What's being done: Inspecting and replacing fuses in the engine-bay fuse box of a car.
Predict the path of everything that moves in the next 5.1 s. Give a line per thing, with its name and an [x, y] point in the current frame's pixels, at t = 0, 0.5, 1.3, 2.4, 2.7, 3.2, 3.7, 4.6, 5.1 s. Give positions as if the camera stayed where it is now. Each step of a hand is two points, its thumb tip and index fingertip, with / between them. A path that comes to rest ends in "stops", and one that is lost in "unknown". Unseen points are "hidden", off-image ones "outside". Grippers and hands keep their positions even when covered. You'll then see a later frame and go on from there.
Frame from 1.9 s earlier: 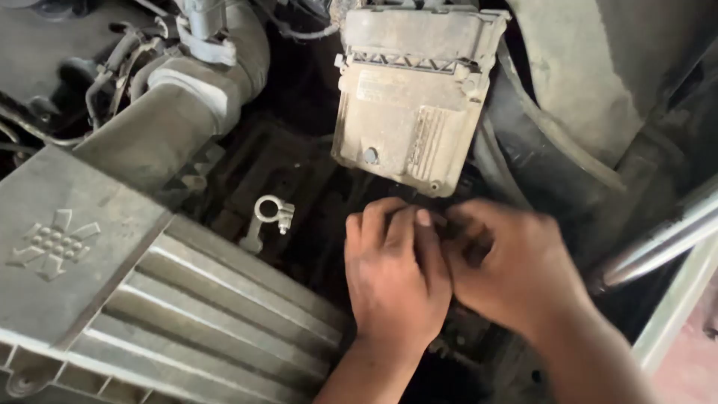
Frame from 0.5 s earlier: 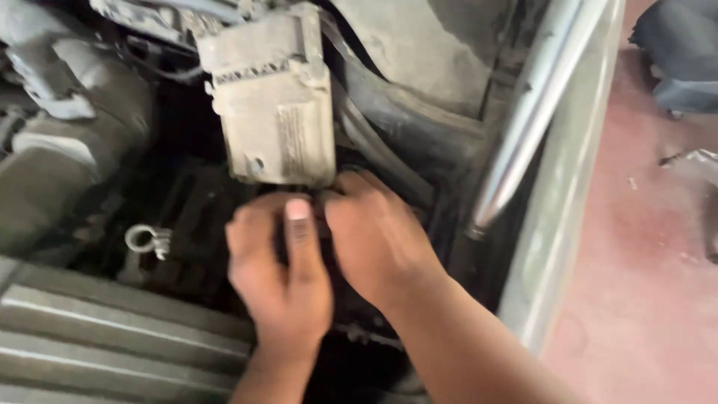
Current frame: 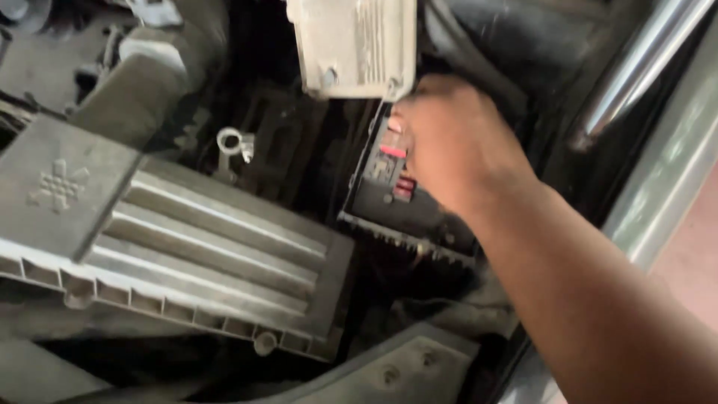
red blade fuse: [395, 125] [404, 123] hidden [372, 112] [361, 132] [364, 146] [373, 134] [399, 125] [396, 122]
right hand: [402, 147]/[393, 131] [415, 139]/[407, 125] [409, 147]/[404, 129] [404, 122]/[390, 90] [386, 144]/[370, 121] [386, 150]/[380, 133] [397, 130]/[379, 105] [413, 131]/[412, 110] [410, 135]/[409, 114]

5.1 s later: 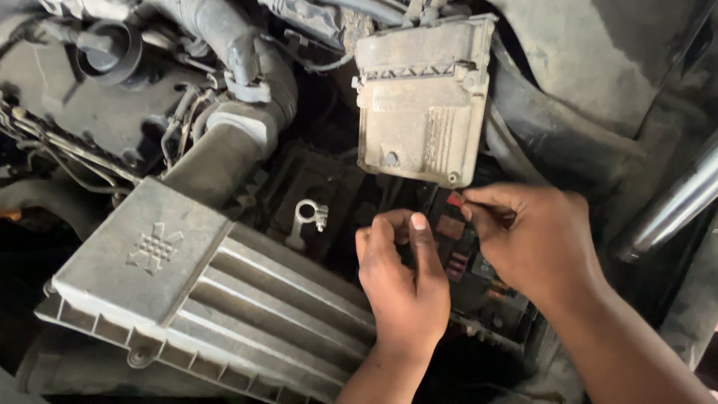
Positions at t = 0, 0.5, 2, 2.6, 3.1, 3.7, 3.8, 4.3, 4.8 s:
red blade fuse: [455, 200] [449, 211] [456, 215] hidden hidden hidden hidden hidden [461, 215]
red blade fuse: [452, 224] [452, 224] hidden [453, 237] [450, 230] [451, 236] [452, 229] [446, 244] [474, 222]
left hand: [422, 218]/[420, 226] [424, 225]/[422, 232] [422, 231]/[419, 232] [444, 259]/[427, 232] [469, 252]/[430, 234] [458, 251]/[428, 235] [457, 253]/[427, 235] [460, 251]/[435, 233] [460, 256]/[435, 235]
right hand: [469, 212]/[468, 194] [470, 223]/[461, 208] [459, 248]/[454, 231] [473, 250]/[444, 230] [485, 236]/[455, 228] [483, 239]/[464, 228] [493, 230]/[465, 223] [465, 271]/[432, 232] [477, 248]/[478, 203]

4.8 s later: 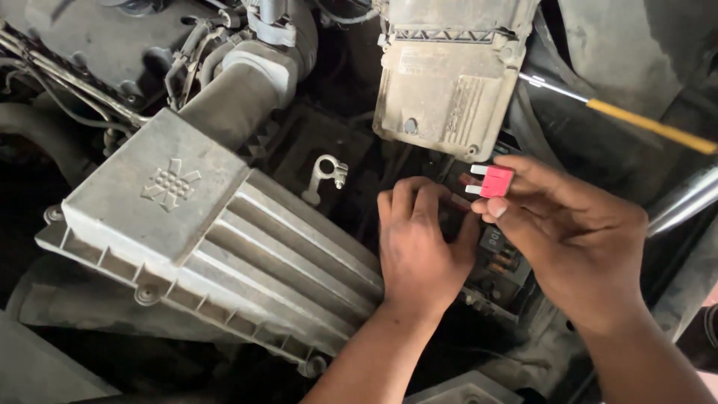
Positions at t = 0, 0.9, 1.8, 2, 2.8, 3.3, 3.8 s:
red blade fuse: [494, 181] [487, 197] [474, 187] [481, 186] [500, 172] [482, 173] [474, 167]
left hand: [468, 218]/[447, 195] [454, 206]/[455, 180] [470, 199]/[453, 187] [477, 196]/[462, 189] [451, 194]/[456, 155] [455, 190]/[464, 190] [445, 187]/[459, 185]
right hand: [496, 206]/[501, 161] [483, 212]/[492, 170] [481, 198]/[473, 169] [487, 198]/[482, 154] [504, 178]/[505, 155] [494, 185]/[500, 167] [485, 180]/[490, 160]

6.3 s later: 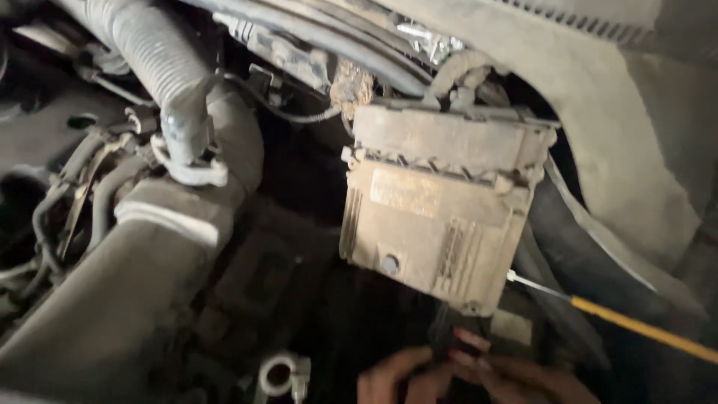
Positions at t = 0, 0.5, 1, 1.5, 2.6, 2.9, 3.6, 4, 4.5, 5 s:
red blade fuse: [462, 358] hidden hidden hidden outside outside outside outside outside outside
left hand: [441, 393]/[446, 390] outside outside outside outside outside outside outside outside outside
right hand: [542, 352]/[525, 320] outside outside outside outside outside outside outside outside outside

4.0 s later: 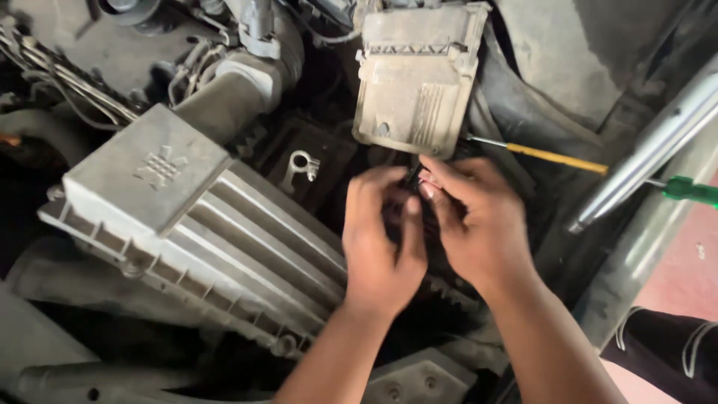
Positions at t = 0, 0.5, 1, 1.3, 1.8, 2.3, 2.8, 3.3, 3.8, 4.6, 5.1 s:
red blade fuse: [427, 182] [435, 195] [437, 193] [447, 196] [448, 196] [441, 206] [437, 207] [439, 216] [435, 193] stops
left hand: [414, 204]/[406, 184] [405, 348]/[397, 365] [415, 364]/[406, 380] [414, 367]/[404, 382] [415, 373]/[403, 391] [406, 373]/[396, 395] [402, 372]/[394, 395] [409, 383]/[398, 392] [409, 371]/[397, 380] [407, 361]/[395, 373] [402, 353]/[392, 362]
right hand: [432, 194]/[428, 166] [441, 207]/[447, 186] [449, 217]/[448, 201] [450, 218]/[449, 205] [452, 221]/[452, 214] [451, 228]/[452, 218] [446, 236]/[442, 224] [467, 274]/[461, 245] [541, 264]/[543, 253] [534, 293]/[545, 304] [529, 276]/[524, 259]

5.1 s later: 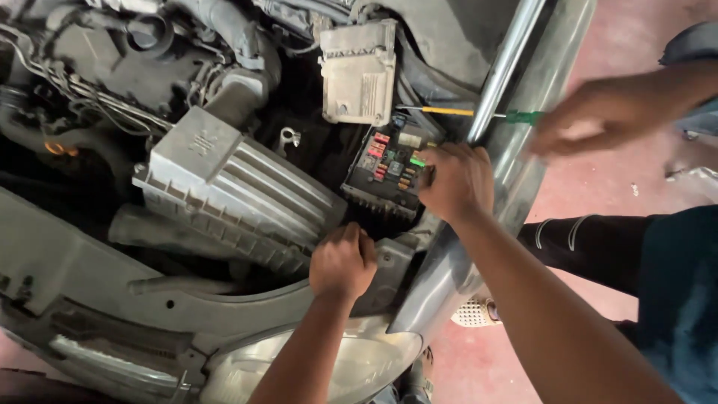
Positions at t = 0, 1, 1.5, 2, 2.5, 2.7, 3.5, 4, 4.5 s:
dark grey relay: [395, 168] [395, 168] [396, 166] [398, 164] [414, 123] [422, 102] [420, 191] [399, 187] [394, 190]
left hand: [364, 235]/[359, 243] [359, 231]/[354, 237] [360, 229]/[356, 236] [358, 228]/[354, 233] [363, 226]/[356, 227] [370, 227]/[361, 229] [375, 219]/[373, 222] [405, 192]/[386, 187] [398, 195]/[381, 181]
right hand: [427, 175]/[423, 167] [393, 154]/[389, 146] [380, 177]/[389, 155] [382, 175]/[392, 159] [388, 100]/[395, 90] [406, 117]/[418, 110] [391, 188]/[401, 169] [403, 186]/[401, 171] [395, 195]/[393, 170]

